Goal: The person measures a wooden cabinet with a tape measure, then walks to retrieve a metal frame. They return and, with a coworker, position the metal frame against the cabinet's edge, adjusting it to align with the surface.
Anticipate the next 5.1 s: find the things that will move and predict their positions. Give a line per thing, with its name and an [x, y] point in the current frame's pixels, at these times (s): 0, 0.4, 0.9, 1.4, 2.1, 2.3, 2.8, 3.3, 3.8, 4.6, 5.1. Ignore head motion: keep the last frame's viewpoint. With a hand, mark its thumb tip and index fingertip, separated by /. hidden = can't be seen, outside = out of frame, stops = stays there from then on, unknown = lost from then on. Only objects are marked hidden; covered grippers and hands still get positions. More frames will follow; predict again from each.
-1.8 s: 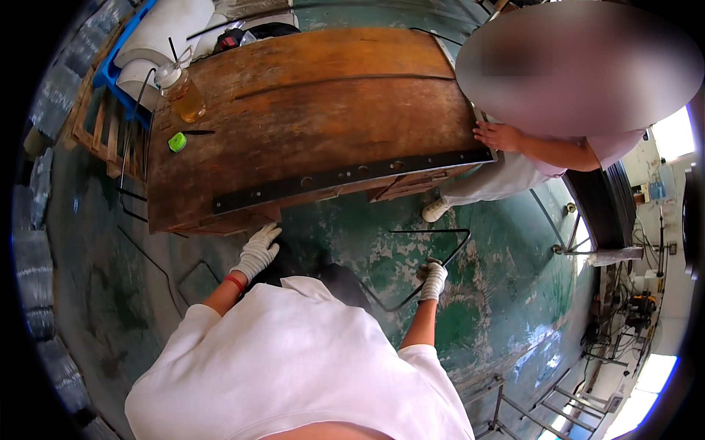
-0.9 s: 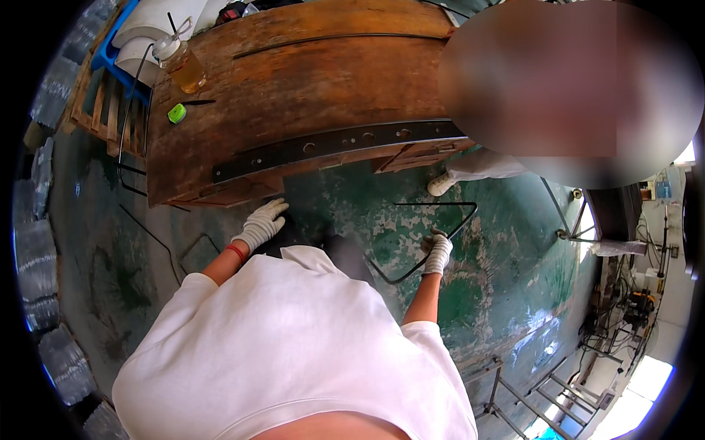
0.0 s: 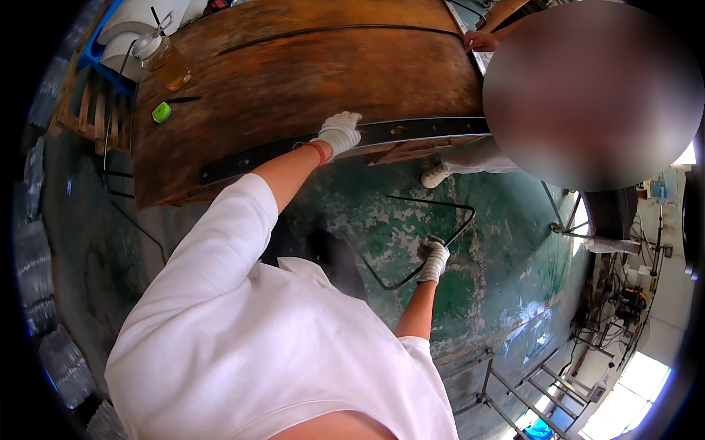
black U-shaped bent metal rod: [443, 245] [443, 247] [440, 248] [439, 247] [443, 246] [443, 246] [437, 238] [443, 243] [441, 244] [448, 260] [444, 257]
left hand: [354, 131]/[357, 118] [352, 122]/[355, 114] [352, 125]/[345, 116] [352, 123]/[350, 118] [340, 120]/[336, 121] [290, 137]/[294, 131] [285, 137]/[284, 133] [272, 182]/[269, 161] [336, 161]/[342, 137] [380, 91]/[379, 84] [321, 219]/[327, 219]
right hand: [430, 245]/[431, 236] [431, 246]/[432, 238] [430, 246]/[431, 237] [429, 246]/[429, 236] [429, 243]/[431, 235] [430, 242]/[432, 234] [429, 232]/[428, 225] [431, 240]/[433, 233] [432, 241]/[432, 232] [437, 258]/[439, 250] [434, 252]/[436, 245]

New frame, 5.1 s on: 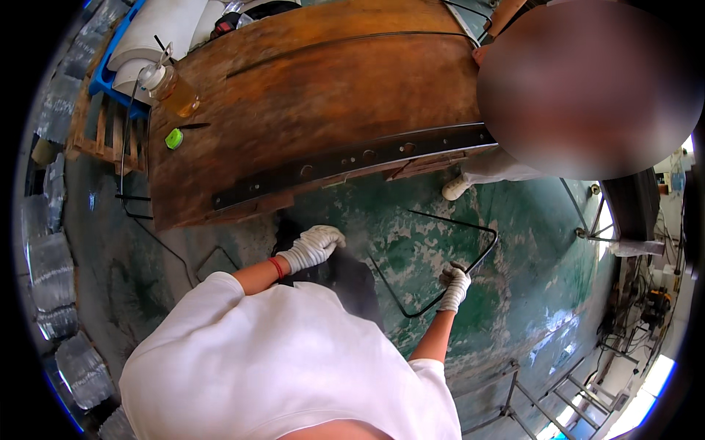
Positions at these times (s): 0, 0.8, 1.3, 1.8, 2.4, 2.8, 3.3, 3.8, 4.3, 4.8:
black U-shaped bent metal rod: [463, 274] [460, 269] [462, 273] [459, 279] [449, 279] [452, 278] [448, 278] [440, 270] [447, 279] [449, 282]
left hand: [334, 240]/[340, 241] [372, 156]/[369, 134] [374, 118]/[371, 102] [402, 117]/[396, 99] [408, 129]/[400, 105] [409, 131]/[404, 108] [403, 135]/[409, 114] stops
right hand: [453, 269]/[454, 262] [449, 266]/[451, 258] [451, 268]/[452, 261] [448, 273]/[449, 265] [439, 275]/[439, 266] [442, 273]/[443, 267] [439, 273]/[441, 265] [433, 264]/[433, 257] [439, 273]/[440, 268] [441, 275]/[441, 268]

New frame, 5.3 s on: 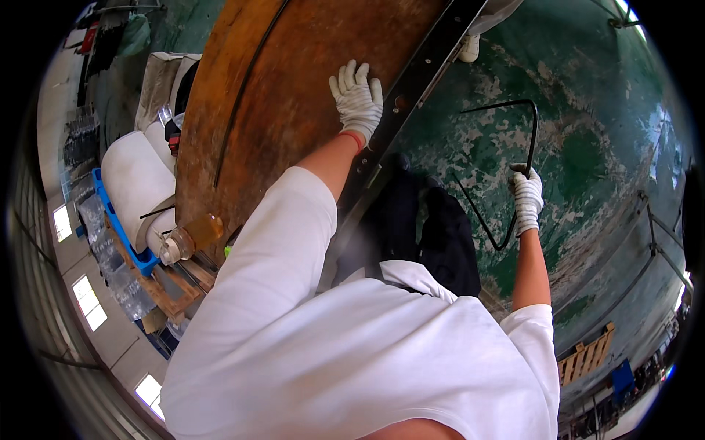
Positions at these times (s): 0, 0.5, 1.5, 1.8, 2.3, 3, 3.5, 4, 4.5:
black U-shaped bent metal rod: [527, 174] [530, 172] [534, 177] [524, 169] [524, 172] [519, 171] [531, 167] [527, 151] [541, 156]
left hand: [375, 81]/[365, 65] [344, 88]/[334, 77] [396, 62]/[388, 40] [387, 57]/[372, 33] [412, 35]/[397, 14] [415, 37]/[406, 14] [354, 189]/[340, 169] [341, 241]/[319, 232] [368, 249]/[364, 243]
right hand: [517, 176]/[513, 167] [521, 174]/[517, 166] [523, 177]/[521, 171] [517, 169]/[514, 165] [515, 174]/[512, 170] [512, 172]/[513, 169] [525, 166]/[526, 163] [518, 150]/[515, 149] [532, 157]/[529, 154]

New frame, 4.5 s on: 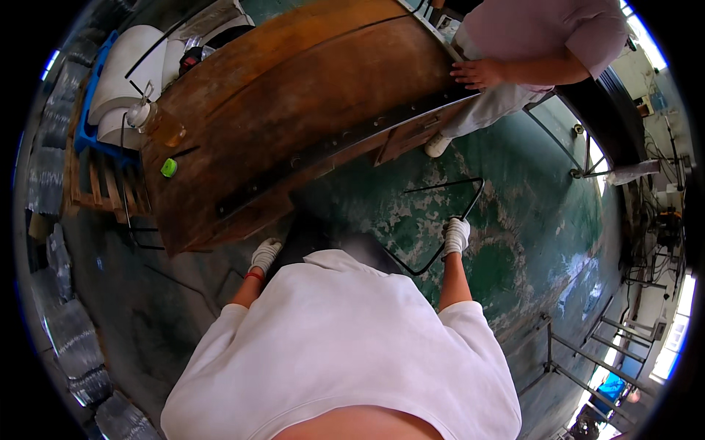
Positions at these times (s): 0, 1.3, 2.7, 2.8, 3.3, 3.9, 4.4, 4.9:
black U-shaped bent metal rod: [462, 220] [455, 212] [455, 233] [454, 231] [458, 227] [458, 229] [457, 222] [460, 220]
left hand: [280, 242]/[276, 239] [300, 194]/[304, 191] [388, 106]/[387, 89] [388, 105]/[387, 88] [394, 96]/[390, 78] [405, 116]/[407, 96] [268, 190]/[271, 185] [257, 205]/[255, 200]

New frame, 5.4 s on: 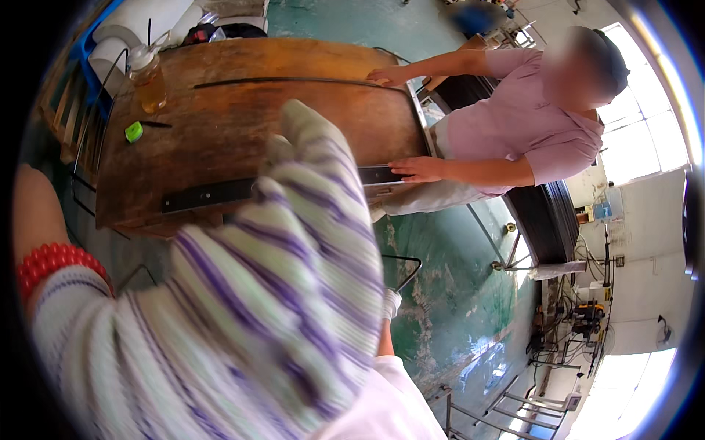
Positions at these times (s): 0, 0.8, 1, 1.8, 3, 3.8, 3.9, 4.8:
black U-shaped bent metal rod: [399, 288] [402, 299] [401, 302] [400, 301] [399, 304] [399, 303] [399, 302] [386, 284]
left hand: [254, 188]/[238, 158] [279, 235]/[269, 199] [281, 242]/[271, 204] [210, 245]/[201, 243] [187, 286]/[189, 293] [197, 258]/[193, 259] [203, 243]/[201, 241] [322, 189]/[326, 177]
right hand: [388, 289]/[387, 288] [390, 299]/[390, 297] [390, 300]/[390, 298] [392, 299]/[390, 297] [393, 302]/[392, 300] [392, 300]/[390, 298] [392, 299]/[390, 297] [378, 280]/[375, 279]

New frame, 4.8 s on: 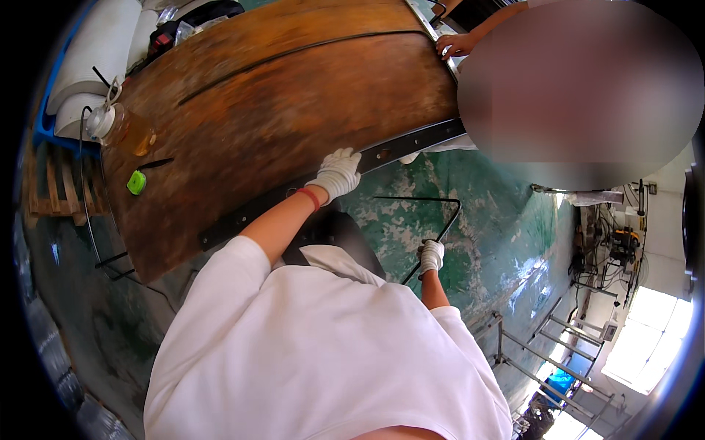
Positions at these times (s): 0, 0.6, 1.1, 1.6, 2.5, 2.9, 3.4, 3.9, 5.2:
black U-shaped bent metal rod: [436, 242] [446, 235] [441, 227] [435, 218] [417, 210] [425, 208] stops
left hand: [356, 171]/[358, 156] [355, 156]/[352, 149] [349, 150]/[347, 146] [353, 155]/[341, 143] [385, 62]/[380, 64] [332, 162]/[330, 155] [337, 164]/[333, 157] [331, 167]/[330, 159] [450, 139]/[459, 116]
right hand: [429, 240]/[425, 238] [439, 229]/[433, 229] [434, 223]/[430, 223] [427, 216]/[423, 217] [409, 210]/[405, 210] [417, 210]/[412, 210] stops

